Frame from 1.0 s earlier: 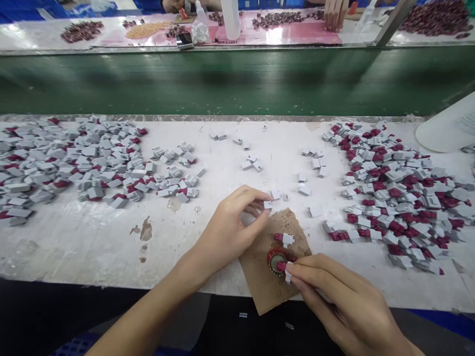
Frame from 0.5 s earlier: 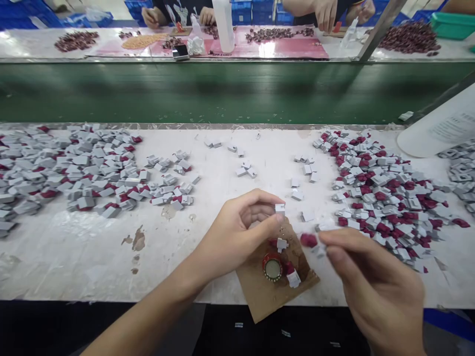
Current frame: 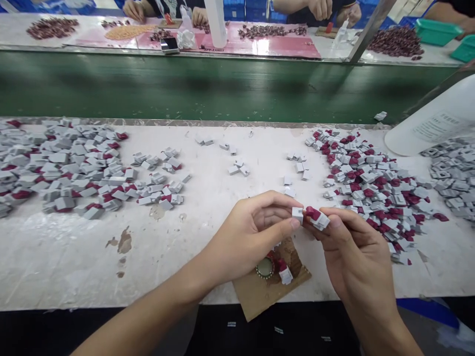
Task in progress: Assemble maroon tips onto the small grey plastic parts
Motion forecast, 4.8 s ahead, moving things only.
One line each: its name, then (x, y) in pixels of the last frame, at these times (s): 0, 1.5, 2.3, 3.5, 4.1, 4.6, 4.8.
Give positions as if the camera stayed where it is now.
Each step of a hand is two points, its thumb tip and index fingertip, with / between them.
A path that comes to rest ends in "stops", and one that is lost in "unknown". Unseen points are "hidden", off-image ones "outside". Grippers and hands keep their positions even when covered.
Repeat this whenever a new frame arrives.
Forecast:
grey part with maroon tip: (381, 117) hidden (319, 192) (273, 271) (308, 212) (306, 206) (304, 207)
small grey cap: hidden hidden (230, 191) (241, 201) (270, 203) (285, 200) (286, 201)
left hand: (307, 219)/(309, 209) (190, 180)/(195, 174) (232, 192)/(239, 193) (239, 205)/(247, 200) (274, 200)/(268, 201) (295, 205)/(290, 199) (295, 208)/(291, 202)

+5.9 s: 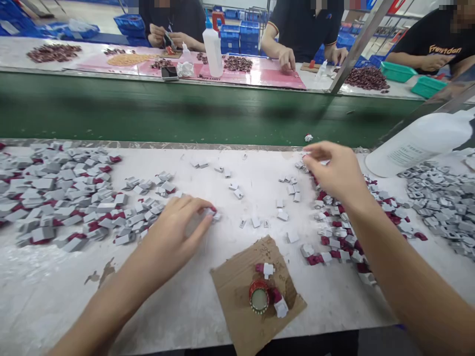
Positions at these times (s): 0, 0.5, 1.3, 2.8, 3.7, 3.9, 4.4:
grey part with maroon tip: (309, 137) (306, 172) (299, 251) (267, 309) (266, 309) (285, 283) (298, 256)
small grey cap: hidden hidden (243, 228) (230, 238) (230, 242) (252, 241) (284, 242)
left hand: (212, 216)/(214, 217) (196, 203)/(202, 194) (251, 231)/(255, 223) (228, 244)/(234, 239) (233, 246)/(239, 240) (259, 251)/(257, 238) (293, 254)/(294, 239)
right hand: (301, 161)/(298, 155) (287, 138)/(285, 136) (299, 243)/(293, 243) (288, 323)/(271, 318) (286, 319)/(270, 319) (295, 276)/(292, 275) (306, 246)/(303, 244)

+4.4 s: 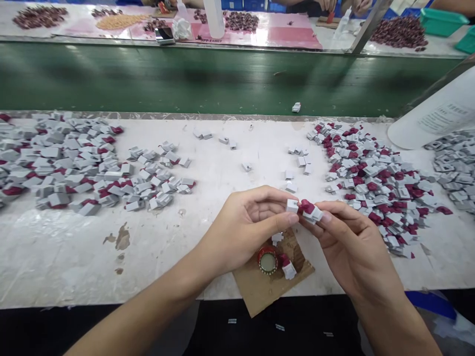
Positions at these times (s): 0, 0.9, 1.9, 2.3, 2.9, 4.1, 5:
grey part with maroon tip: (311, 212) (291, 213) hidden hidden hidden hidden hidden
small grey cap: (292, 206) (278, 209) hidden hidden hidden hidden hidden
grey part with maroon tip: (296, 107) (296, 107) (296, 107) (270, 88) (309, 192) (275, 269) (317, 211)
small grey cap: hidden hidden hidden hidden hidden (253, 183) (294, 203)
left hand: (302, 216)/(304, 203) (295, 220)/(293, 214) (230, 126)/(228, 119) (272, 115)/(268, 113) (232, 145)/(242, 142) (261, 189)/(259, 181) (306, 213)/(303, 206)
right hand: (317, 210)/(313, 208) (297, 213)/(295, 215) (301, 129)/(295, 130) (290, 142)/(291, 133) (313, 202)/(312, 198) (284, 277)/(282, 292) (324, 215)/(324, 212)

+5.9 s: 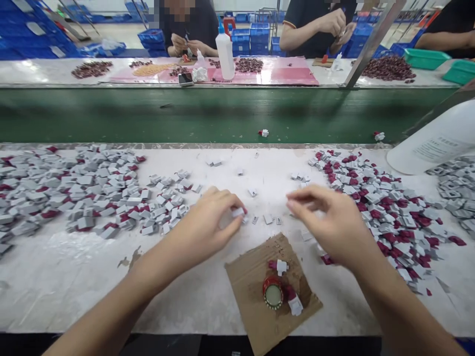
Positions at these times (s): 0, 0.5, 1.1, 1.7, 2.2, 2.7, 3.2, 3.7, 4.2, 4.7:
grey part with maroon tip: (239, 213) (218, 204) stops
grey part with maroon tip: (263, 133) (248, 133) (294, 202) (297, 288) (283, 300) (287, 304) (328, 245) (318, 246) (255, 215) hidden
small grey cap: hidden hidden (237, 193) (268, 231) (272, 235) (274, 234) (304, 233) (302, 235) hidden hidden
grey part with maroon tip: (379, 136) (379, 136) (379, 136) (379, 136) (379, 136) (379, 136) (379, 136) (379, 136) (379, 136) (258, 137)
left hand: (245, 216)/(245, 220) (207, 170)/(213, 161) (247, 194)/(238, 193) (274, 235)/(272, 227) (280, 241)/(276, 232) (281, 239)/(276, 230) (317, 242)/(307, 228) (314, 245)/(309, 237) (260, 218)/(260, 218) (187, 182)/(189, 178)
right hand: (284, 200)/(280, 199) (242, 130)/(247, 126) (293, 202)/(294, 203) (303, 288)/(297, 289) (298, 316)/(285, 311) (301, 316)/(290, 317) (335, 237)/(332, 232) (322, 240)/(320, 235) (282, 191)/(278, 186) (250, 135)/(254, 134)

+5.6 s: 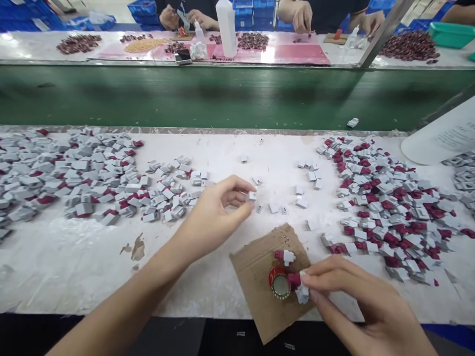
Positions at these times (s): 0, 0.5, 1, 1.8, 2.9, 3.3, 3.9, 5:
grey part with maroon tip: (298, 280) (291, 292) (292, 290) (329, 234) (194, 202) hidden hidden hidden
small grey cap: (252, 196) (276, 214) (282, 217) (311, 226) hidden hidden hidden hidden
grey part with maroon tip: (353, 123) (353, 123) (353, 123) (353, 123) (284, 118) (269, 117) (333, 211) (291, 292)
small grey cap: (244, 159) (244, 159) (244, 159) (244, 159) (244, 159) (244, 159) (267, 190) (268, 211)
left hand: (258, 199)/(256, 192) (279, 219)/(280, 213) (288, 224)/(285, 215) (320, 234)/(316, 224) (205, 205)/(208, 207) (228, 167)/(242, 157) (273, 190)/(273, 186) (277, 216)/(276, 209)
right hand: (313, 289)/(303, 289) (304, 302)/(292, 305) (305, 294)/(294, 295) (340, 239)/(338, 232) (263, 118)/(270, 113) (270, 126)/(266, 111) (323, 216)/(320, 212) (304, 306)/(288, 304)

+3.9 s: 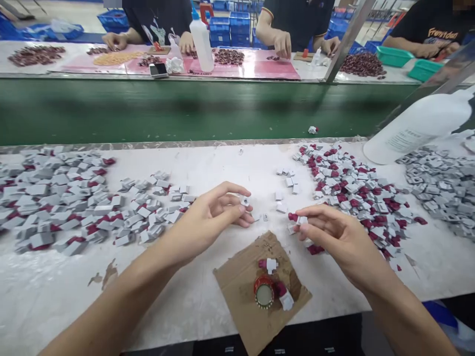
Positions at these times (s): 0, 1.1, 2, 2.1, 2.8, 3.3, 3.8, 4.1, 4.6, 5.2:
grey part with maroon tip: (298, 219) (266, 301) (304, 245) (305, 245) (290, 254) (178, 198) hidden hidden hidden hidden
small grey cap: (245, 202) (248, 222) (284, 237) (286, 238) (283, 247) hidden hidden hidden hidden hidden
grey part with maroon tip: (313, 130) (313, 130) (313, 130) (313, 130) (313, 130) (313, 130) (214, 124) (263, 158) (305, 236) (290, 274)
small grey cap: (238, 192) (238, 192) (238, 192) (238, 192) (238, 192) (238, 192) (238, 192) (238, 192) (242, 211) (246, 217)
left hand: (248, 202)/(250, 198) (255, 226)/(255, 220) (295, 248)/(294, 236) (295, 249)/(295, 238) (284, 254)/(294, 251) (199, 196)/(200, 200) (180, 184)/(179, 171) (229, 194)/(243, 189) (254, 216)/(246, 208) (255, 223)/(253, 215)
right hand: (296, 223)/(294, 218) (284, 313)/(268, 314) (310, 245)/(305, 234) (311, 246)/(306, 235) (296, 255)/(291, 248) (257, 164)/(252, 158) (214, 128)/(216, 124) (260, 167)/(256, 163) (298, 241)/(298, 230) (291, 277)/(291, 262)

